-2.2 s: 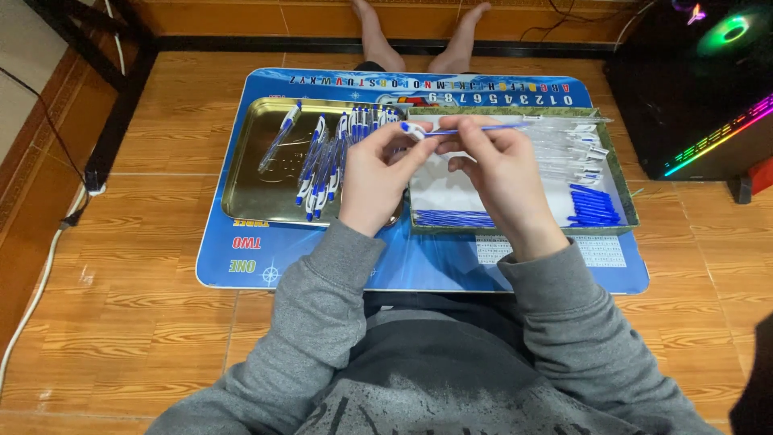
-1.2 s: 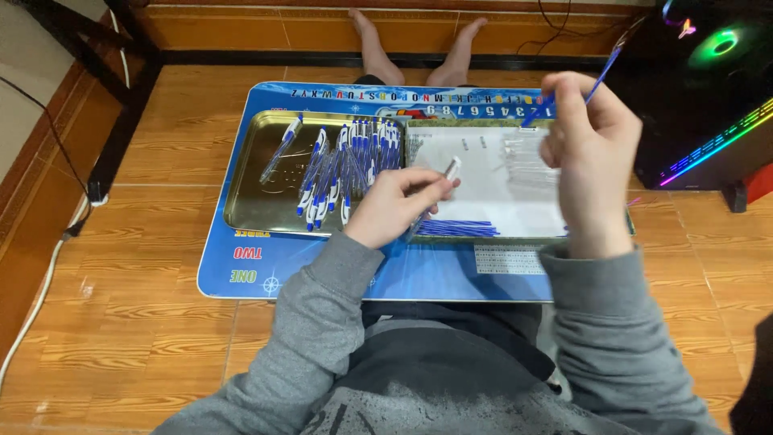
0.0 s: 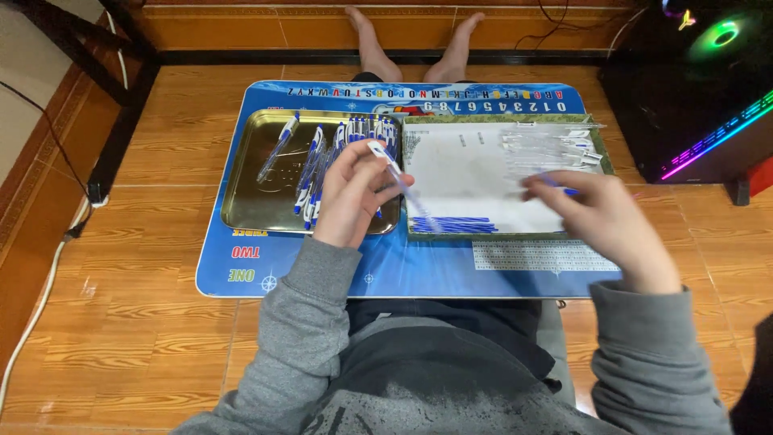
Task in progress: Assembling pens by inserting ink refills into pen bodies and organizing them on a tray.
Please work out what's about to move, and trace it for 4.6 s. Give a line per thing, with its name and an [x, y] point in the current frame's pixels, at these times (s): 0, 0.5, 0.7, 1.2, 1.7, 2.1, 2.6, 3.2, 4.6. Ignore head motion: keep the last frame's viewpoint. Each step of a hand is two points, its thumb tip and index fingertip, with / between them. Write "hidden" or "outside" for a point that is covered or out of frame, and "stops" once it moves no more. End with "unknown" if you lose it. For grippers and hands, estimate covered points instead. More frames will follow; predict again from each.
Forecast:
thin blue ink refill: [558, 186] [505, 164] [530, 138] [599, 67] [543, 137] [521, 165] [530, 170] [474, 106] [438, 114]
clear pen with white clip: [400, 181] [439, 172] [456, 161] [511, 118] [541, 141] [528, 170] [522, 170] hidden [530, 170]
thin blue ink refill: hidden hidden hidden [430, 157] [400, 131] [394, 136] [397, 131] [415, 145] [404, 139]
left hand: [379, 165]/[380, 146] [386, 168]/[392, 159] [404, 185]/[406, 177] [390, 183]/[399, 177] [364, 171]/[375, 164] [360, 170]/[369, 163] [359, 170]/[368, 164] [376, 174]/[383, 169] [376, 174]/[382, 171]
right hand: [533, 191]/[524, 191] [486, 185]/[478, 167] [497, 157]/[491, 139] [562, 88]/[550, 85] [535, 149]/[534, 134] [523, 173]/[522, 164] [519, 177]/[529, 176] [463, 120]/[443, 114] [422, 128]/[414, 137]

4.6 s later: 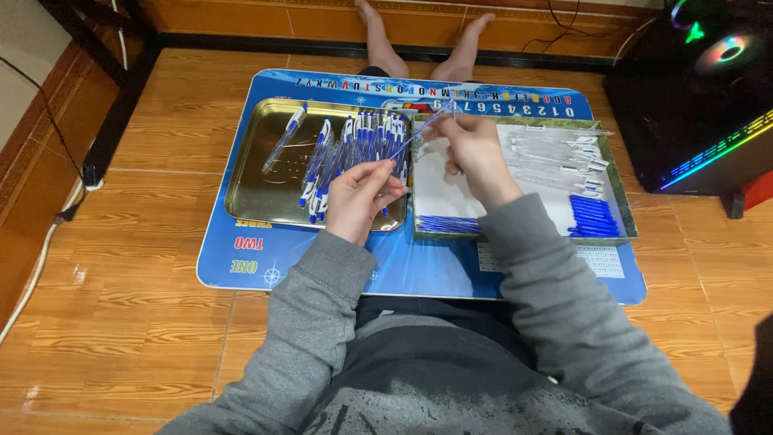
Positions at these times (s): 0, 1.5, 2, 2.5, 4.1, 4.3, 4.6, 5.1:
thin blue ink refill: [453, 109] [461, 202] [457, 201] [487, 135] hidden hidden [512, 145] [479, 166]
clear pen with white clip: [318, 151] [318, 151] [316, 148] [420, 130] [384, 113] [396, 121] [415, 136] [434, 156]
thin blue ink refill: [417, 133] [449, 221] [449, 221] hidden hidden hidden hidden hidden
blue pen plunger: hidden hidden hidden hidden [381, 76] [404, 87] [410, 94] [405, 111]
left hand: [387, 168]/[392, 164] [314, 172]/[314, 168] [299, 173]/[296, 167] [381, 165]/[387, 153] [381, 113]/[388, 105] [397, 128]/[397, 117] [414, 130]/[408, 126] [425, 143]/[418, 134]
right hand: [436, 122]/[427, 131] [457, 215]/[455, 211] [452, 214]/[452, 208] [479, 142]/[466, 139] outside unknown

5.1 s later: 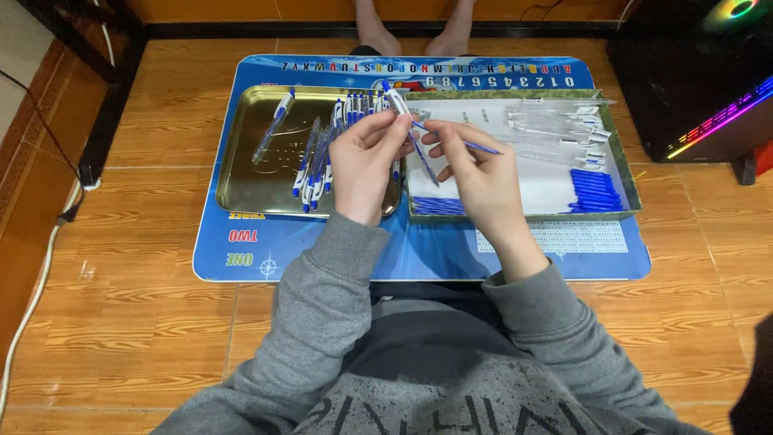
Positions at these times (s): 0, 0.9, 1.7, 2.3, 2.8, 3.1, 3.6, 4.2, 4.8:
thin blue ink refill: [465, 141] [480, 108] [587, 172] [603, 193] [520, 153] [512, 102] [632, 31] [550, 131] [543, 92]
clear pen with white clip: [411, 133] [432, 141] [421, 158] [415, 169] [458, 157] [481, 104] [616, 5] [543, 127] hidden
thin blue ink refill: hidden hidden hidden hidden hidden hidden [451, 110] [418, 93] [437, 114]
blue pen plunger: [385, 87] [452, 112] [580, 176] [584, 203] hidden hidden hidden hidden hidden
left hand: [408, 120]/[402, 112] [444, 151]/[433, 134] [425, 148]/[439, 140] [411, 151]/[414, 106] [407, 147]/[408, 137] [421, 155]/[430, 154] [416, 155]/[426, 154] [395, 148]/[408, 146] [410, 155]/[416, 149]
right hand: [446, 126]/[426, 122] [460, 121]/[447, 113] [574, 180]/[582, 166] [590, 202]/[599, 200] [486, 177]/[484, 132] [473, 113]/[471, 103] [587, 27]/[596, 18] [552, 142]/[548, 131] [527, 99]/[514, 82]

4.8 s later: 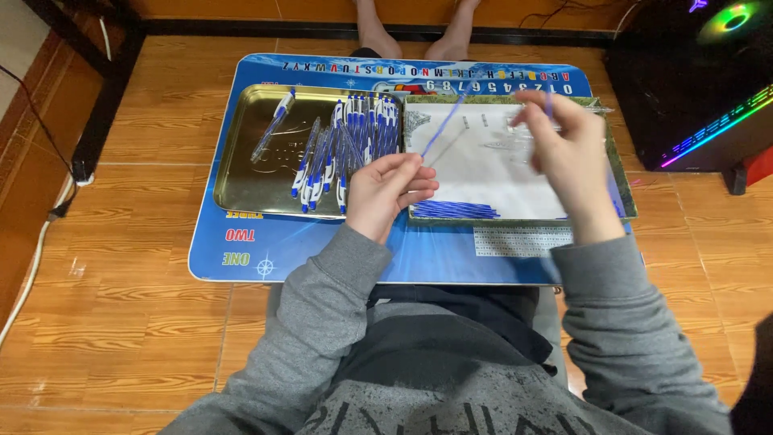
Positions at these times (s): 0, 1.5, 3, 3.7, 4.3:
thin blue ink refill: [548, 106] hidden [426, 185] [468, 160] [530, 134]
clear pen with white clip: [306, 157] [306, 157] [306, 157] [304, 147] [294, 125]
thin blue ink refill: [443, 123] [409, 105] [435, 209] [448, 208] hidden
left hand: [415, 163]/[421, 157] [383, 150]/[388, 151] [304, 148]/[299, 143] [291, 154]/[288, 153] [294, 146]/[292, 140]
right hand: [533, 112]/[520, 95] [426, 114]/[426, 128] [428, 198]/[427, 194] [459, 171]/[455, 176] [526, 130]/[493, 139]

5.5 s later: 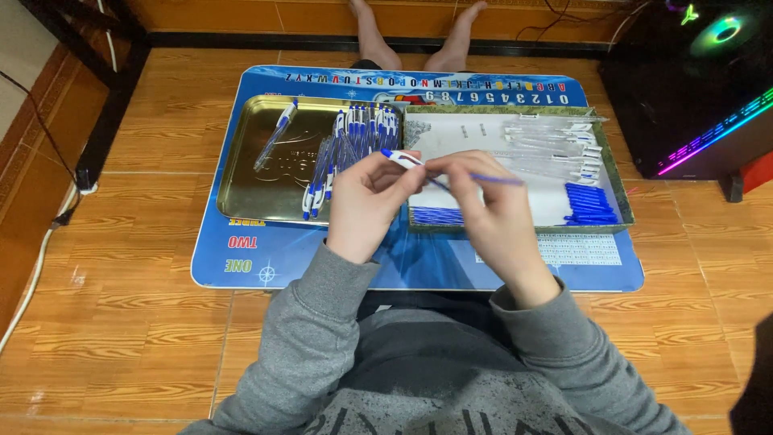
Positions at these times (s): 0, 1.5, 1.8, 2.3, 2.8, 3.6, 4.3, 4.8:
thin blue ink refill: [493, 179] [580, 150] [584, 200] [604, 208] [612, 203] [540, 132] [546, 134] [550, 139]
clear pen with white clip: [423, 172] [411, 173] [407, 177] [404, 178] [398, 188] [476, 143] [540, 133] [537, 138]
blue pen plunger: [386, 152] [546, 157] [577, 214] [583, 217] [581, 222] hidden hidden hidden
left hand: [422, 172]/[416, 161] [416, 173]/[426, 166] [410, 172]/[422, 164] [403, 168]/[411, 148] [395, 169]/[393, 132] [426, 187]/[427, 182] [412, 182]/[419, 179] [411, 179]/[418, 179]
right hand: [453, 164]/[432, 171] [546, 156]/[545, 142] [572, 214]/[570, 204] [589, 217]/[596, 216] [599, 207]/[609, 207] [501, 130]/[489, 118] [534, 135]/[529, 124] [539, 150]/[537, 139]

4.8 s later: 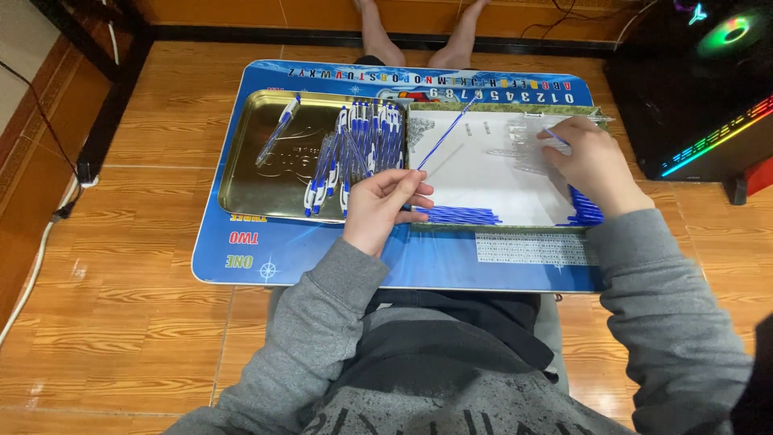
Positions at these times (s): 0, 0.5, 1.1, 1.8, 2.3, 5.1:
thin blue ink refill: [556, 138] [514, 83] [490, 97] [463, 112] [460, 187] hidden
clear pen with white clip: [316, 175] [316, 175] [316, 175] [316, 175] [316, 175] [303, 129]
thin blue ink refill: [446, 134] [444, 138] [432, 133] [418, 132] [441, 207] [451, 209]
left hand: [416, 175]/[422, 175] [417, 179]/[422, 178] [410, 175]/[419, 179] [405, 172]/[418, 175] [365, 161]/[381, 155] [304, 142]/[301, 118]
right hand: [544, 149]/[543, 137] [482, 96]/[467, 94] [432, 137]/[429, 136] [435, 123]/[419, 109] [455, 202]/[457, 200] unknown

